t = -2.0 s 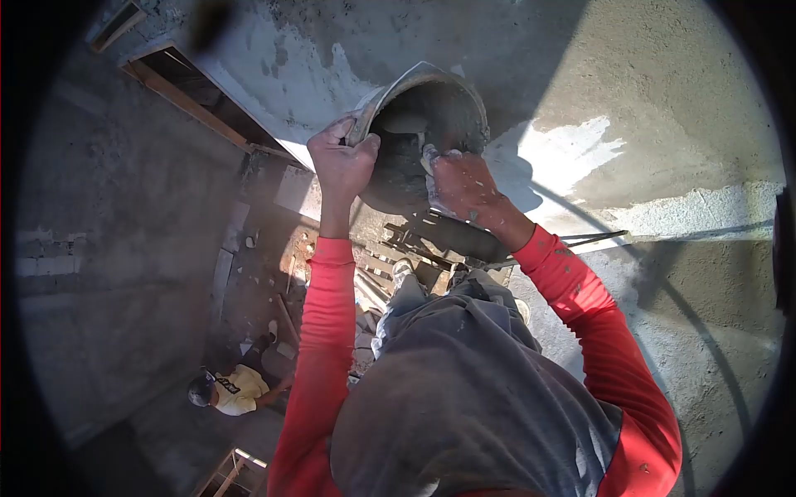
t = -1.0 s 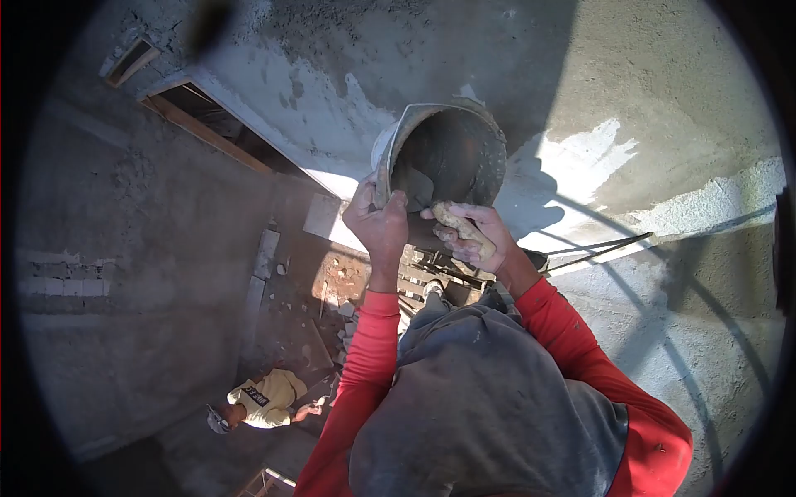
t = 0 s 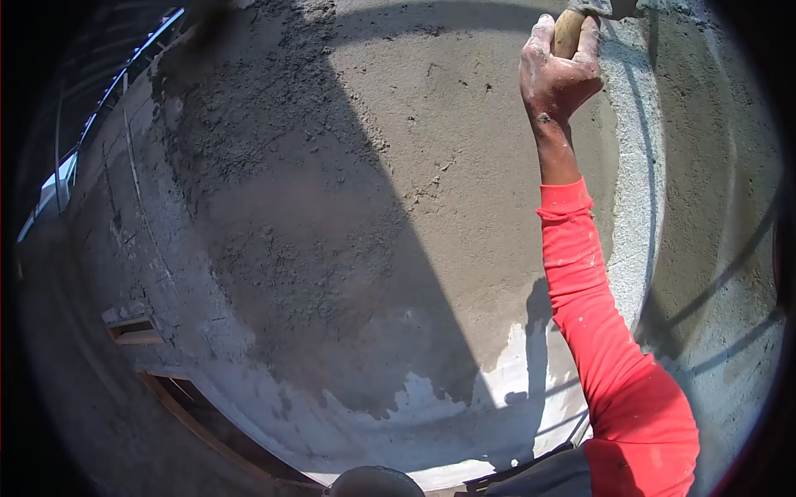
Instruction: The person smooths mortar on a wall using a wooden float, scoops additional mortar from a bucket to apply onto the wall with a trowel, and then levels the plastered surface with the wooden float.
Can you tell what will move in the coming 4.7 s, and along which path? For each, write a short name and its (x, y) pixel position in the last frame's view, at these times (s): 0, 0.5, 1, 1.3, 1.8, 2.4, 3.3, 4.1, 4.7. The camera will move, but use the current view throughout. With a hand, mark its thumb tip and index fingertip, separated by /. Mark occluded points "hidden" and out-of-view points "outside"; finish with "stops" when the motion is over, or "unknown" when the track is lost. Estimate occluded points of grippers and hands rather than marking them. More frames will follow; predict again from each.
grey mortar bucket: (410, 466) (412, 481) outside outside outside outside outside stops
pointed trowel: (430, 434) (434, 423) (487, 486) (496, 486) outside outside outside outside outside

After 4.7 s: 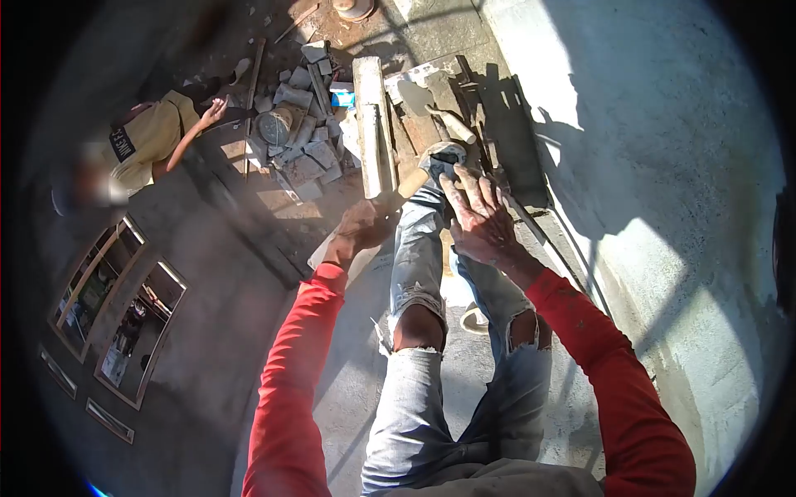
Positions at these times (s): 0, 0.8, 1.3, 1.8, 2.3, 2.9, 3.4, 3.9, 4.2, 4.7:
square-bladed trowel: (371, 221) (565, 301) (577, 374) (594, 374) (481, 200) (475, 209) hidden hidden hidden hidden
long wooden float: (372, 128) (372, 128) (372, 128) (372, 128) (372, 133) (350, 178) hidden hidden hidden hidden
left hand: (398, 213)/(392, 209) (519, 326)/(498, 325) (410, 398)/(405, 396) (426, 364)/(428, 357) (382, 174)/(364, 164) (351, 207)/(332, 198) unknown
right hand: (456, 216)/(447, 178) (551, 334)/(555, 343) (555, 407)/(559, 410) (562, 397)/(558, 403) (458, 234)/(461, 233) (514, 296)/(510, 295) outside unknown

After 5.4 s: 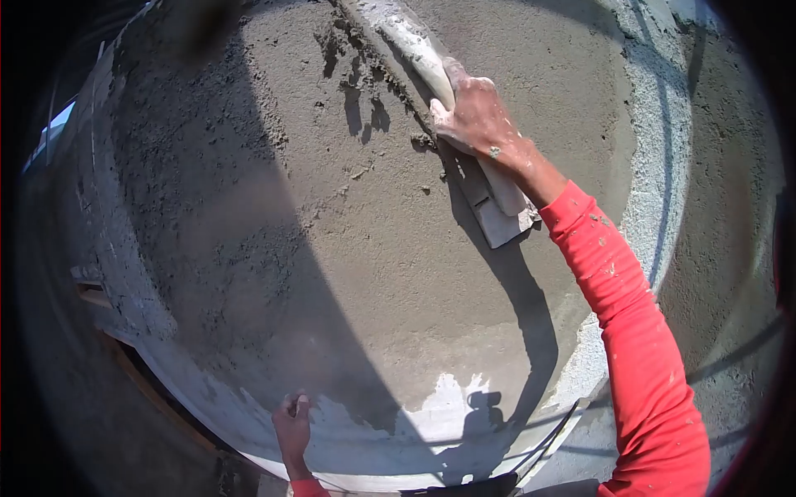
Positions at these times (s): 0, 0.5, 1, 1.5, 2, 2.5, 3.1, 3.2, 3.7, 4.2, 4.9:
long wooden float: (442, 109) (412, 92) (537, 102) (451, 51) (318, 85) (305, 48) (312, 39) (287, 23) (252, 112) (208, 102) (201, 108)
left hand: (305, 402)/(305, 398) (263, 403)/(269, 400) (225, 465)/(225, 462) (226, 447)/(230, 446) (244, 377)/(252, 371) (204, 387)/(209, 382) (206, 486)/(206, 480) (205, 472)/(205, 468) (232, 489)/(234, 486) (205, 404)/(210, 399) (220, 449)/(224, 446)
right hand: (436, 108)/(452, 72) (385, 80)/(406, 53) (525, 72)/(551, 69) (433, 21)/outside (312, 92)/(298, 52) (242, 27)/outside (287, 31)/(296, 1) (233, 14)/outside (223, 115)/(207, 78) (140, 105)/(144, 90) (144, 124)/(141, 108)

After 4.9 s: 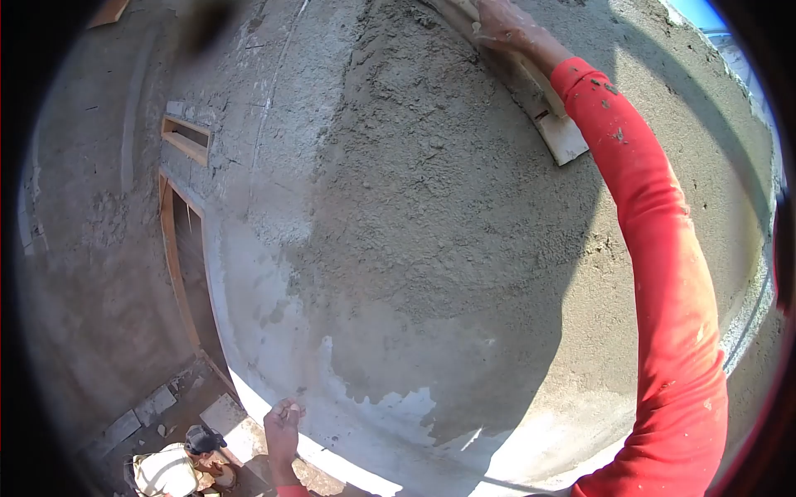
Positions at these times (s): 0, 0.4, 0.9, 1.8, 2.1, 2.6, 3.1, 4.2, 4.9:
long wooden float: (516, 62) (524, 70) (516, 91) (547, 142) (475, 192) (618, 244) (614, 270) (555, 281) (513, 301)
left hand: (296, 406)/(297, 402) (296, 426)/(296, 422) (305, 423)/(306, 417) (268, 463)/(268, 458) (327, 397)/(325, 389) (250, 402)/(250, 397) (209, 422)/(208, 417) (554, 298)/(540, 289) (518, 319)/(493, 320)
right hand: (483, 25)/(482, 6) (482, 10)/outside (467, 27)/(467, 15) (492, 85)/(481, 52) (472, 195)/(455, 170) (602, 201)/(616, 170) (615, 254)/(635, 218) (535, 302)/(565, 275) (685, 359)/(705, 348)

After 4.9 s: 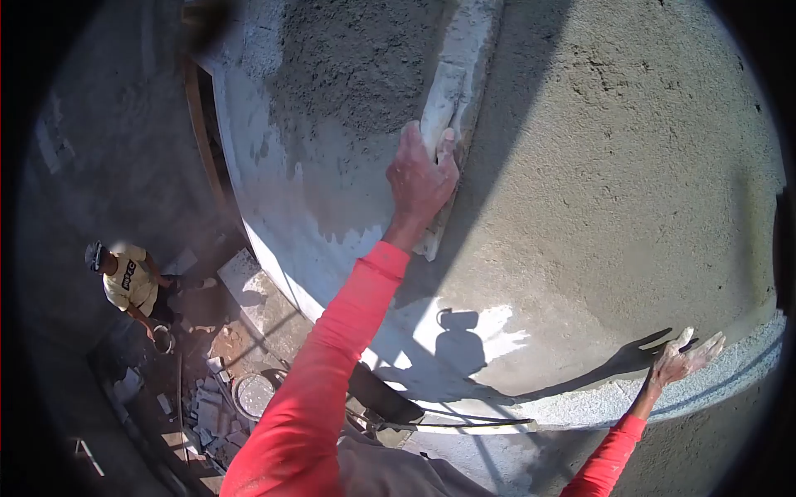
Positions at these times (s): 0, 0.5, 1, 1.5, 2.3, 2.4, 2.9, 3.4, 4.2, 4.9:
long wooden float: (450, 112) (417, 92) (361, 70) (326, 59) (303, 89) (307, 101) (321, 135) (306, 159) (318, 163) (302, 90)
left hand: (452, 134)/(425, 134) (408, 115)/(384, 114) (362, 63)/(341, 72) (323, 31)/(307, 44) (293, 65)/(283, 82) (295, 78)/(292, 94) (309, 122)/(298, 134) (297, 134)/(294, 153) (309, 137)/(307, 152) (294, 66)/(287, 85)
right hand: (694, 327)/(722, 331) (689, 307)/(715, 308) (689, 310)/(714, 309) (683, 309)/(711, 306) (683, 308)/(711, 303) (683, 310)/(711, 308) (673, 305)/(703, 295) (674, 320)/(703, 306) (668, 322)/(694, 304) (668, 313)/(697, 299)

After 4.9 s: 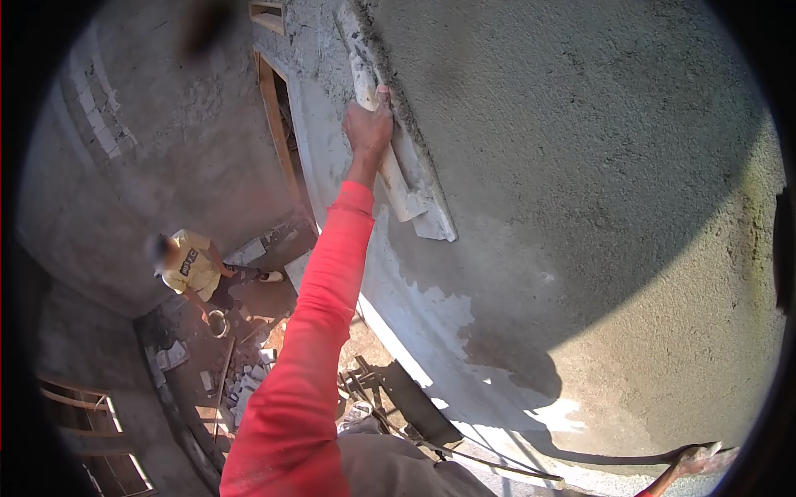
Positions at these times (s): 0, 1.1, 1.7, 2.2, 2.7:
long wooden float: (392, 128) (398, 143) (396, 15) (410, 36) (618, 208)
left hand: (382, 97)/(373, 119) (392, 111)/(378, 125) outside outside (614, 237)/(570, 211)

